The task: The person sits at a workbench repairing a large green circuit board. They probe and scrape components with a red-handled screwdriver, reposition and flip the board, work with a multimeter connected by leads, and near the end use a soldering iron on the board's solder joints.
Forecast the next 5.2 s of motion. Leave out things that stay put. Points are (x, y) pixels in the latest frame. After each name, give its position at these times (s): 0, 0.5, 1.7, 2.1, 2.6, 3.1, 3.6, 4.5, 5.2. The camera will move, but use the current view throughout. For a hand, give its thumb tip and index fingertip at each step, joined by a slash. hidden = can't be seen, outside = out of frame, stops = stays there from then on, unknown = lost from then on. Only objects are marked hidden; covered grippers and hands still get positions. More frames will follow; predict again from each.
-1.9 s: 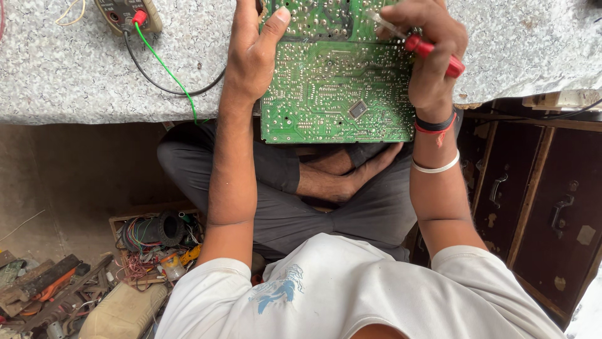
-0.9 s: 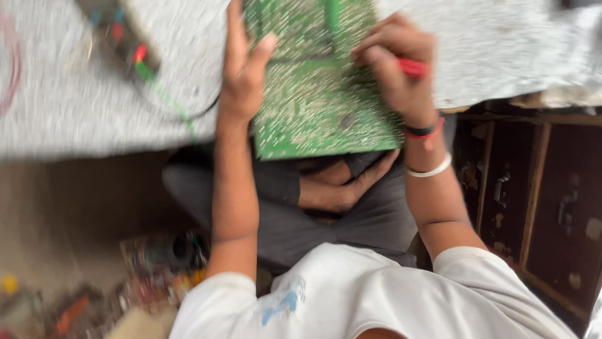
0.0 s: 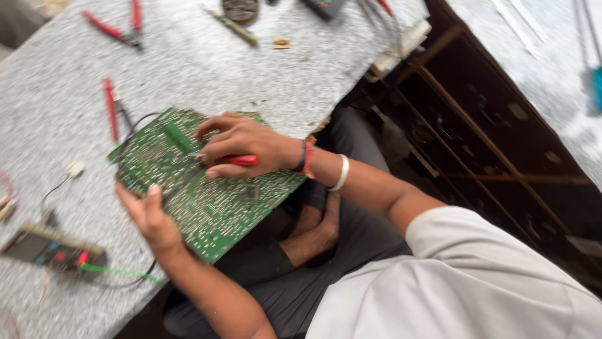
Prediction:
right hand: (211, 183)/(210, 167) (214, 181)/(215, 164) (214, 183)/(210, 163) (213, 184)/(207, 162) (212, 185)/(209, 165) (215, 190)/(206, 167) (214, 189)/(204, 167) (214, 174)/(198, 157) unknown

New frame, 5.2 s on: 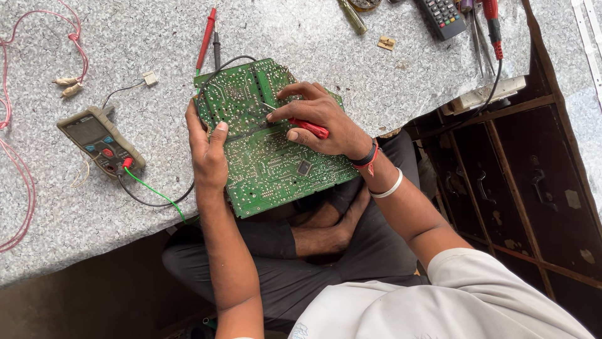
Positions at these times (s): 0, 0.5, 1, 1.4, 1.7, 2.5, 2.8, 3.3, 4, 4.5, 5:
left hand: (223, 126)/(202, 92) (224, 127)/(201, 92) (225, 125)/(201, 92) (235, 122)/(204, 91) (237, 122)/(205, 94) (212, 120)/(198, 96) (218, 119)/(199, 95) (233, 121)/(202, 94) (231, 126)/(197, 99) (234, 125)/(197, 97) (247, 130)/(200, 96)

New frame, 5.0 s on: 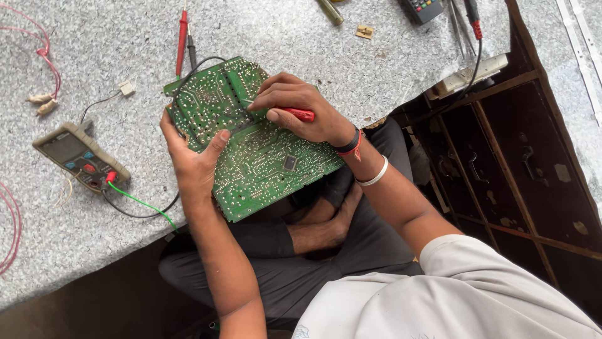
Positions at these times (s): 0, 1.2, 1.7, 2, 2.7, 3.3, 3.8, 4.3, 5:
large green circuit board: (251, 138) (254, 134) (255, 130) (254, 131) (257, 128) (257, 127) (257, 128) (240, 142) (242, 142)
red-handled screwdriver: (278, 110) (286, 105) (296, 103) (296, 105) (287, 99) (273, 99) (274, 98) (271, 116) (266, 111)
left hand: (228, 131)/(177, 101) (232, 128)/(179, 97) (230, 129)/(179, 99) (233, 129)/(179, 100) (238, 126)/(186, 103) (237, 125)/(193, 102) (235, 128)/(188, 102) (223, 137)/(167, 109) (222, 135)/(169, 104)
right hand: (268, 118)/(253, 107) (276, 109)/(268, 104) (283, 105)/(276, 105) (281, 107)/(274, 105) (274, 105)/(275, 95) (264, 110)/(256, 96) (269, 107)/(258, 100) (264, 127)/(258, 120) (259, 126)/(252, 114)

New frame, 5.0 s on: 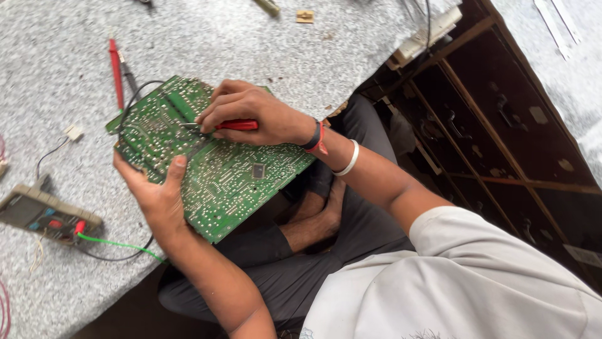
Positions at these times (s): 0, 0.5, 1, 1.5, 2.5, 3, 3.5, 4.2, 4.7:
large green circuit board: (209, 158) (213, 155) (216, 153) (214, 149) stops
right hand: (217, 141)/(206, 132) (220, 138)/(206, 129) (219, 149)/(206, 134) (221, 154)/(205, 134) (226, 145)/(202, 136) (224, 145)/(202, 134) (222, 153)/(202, 136) (222, 151)/(202, 132) (222, 145)/(205, 131)

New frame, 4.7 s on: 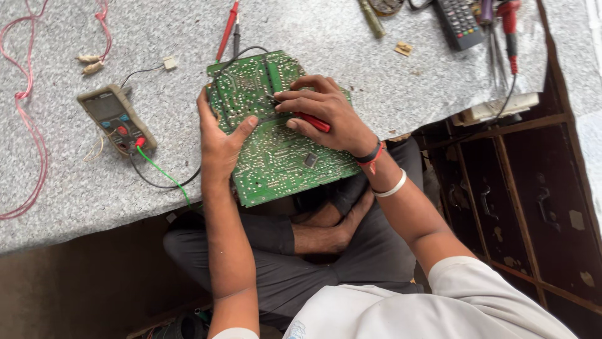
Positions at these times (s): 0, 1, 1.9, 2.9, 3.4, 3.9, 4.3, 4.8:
large green circuit board: (278, 128) (289, 149) hidden (305, 136) (307, 139) (308, 137) (305, 137) (302, 139)
red-handled screwdriver: (299, 114) (311, 137) (313, 130) (324, 128) (325, 129) (322, 132) (324, 126) (322, 134)
left hand: (257, 117)/(217, 82) (269, 130)/(233, 90) unknown
right hand: (289, 126)/(280, 109) (301, 147)/(295, 130) (294, 138)/(287, 120) (313, 137)/(305, 119) (314, 141)/(307, 122) (312, 142)/(304, 121) (314, 136)/(305, 116) (315, 147)/(319, 128)

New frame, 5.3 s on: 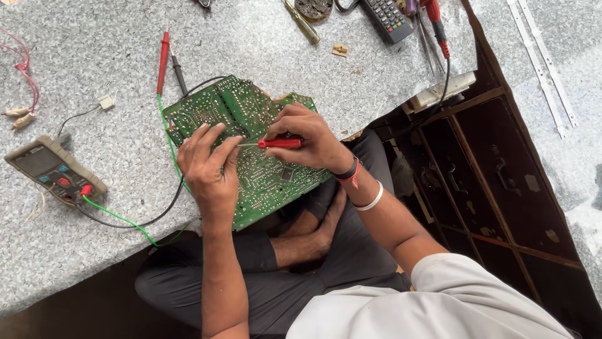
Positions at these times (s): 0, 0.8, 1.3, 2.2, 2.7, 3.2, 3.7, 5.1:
red-handled screwdriver: (266, 144) (266, 130) (265, 131) (263, 142) (269, 133) (267, 133) (265, 143) (265, 132)
left hand: (242, 146)/(239, 137) (237, 146)/(234, 135) (229, 146)/(226, 137) (228, 145)/(221, 143) (232, 147)/(225, 140) (250, 152)/(235, 125) (250, 150)/(235, 122) (254, 148)/(233, 119)
right hand: (268, 157)/(271, 138) (271, 135)/(273, 119) (272, 133)/(274, 121) (264, 154)/(262, 137) (270, 142)/(266, 132) (267, 141)/(260, 129) (275, 158)/(253, 139) (279, 147)/(261, 131)

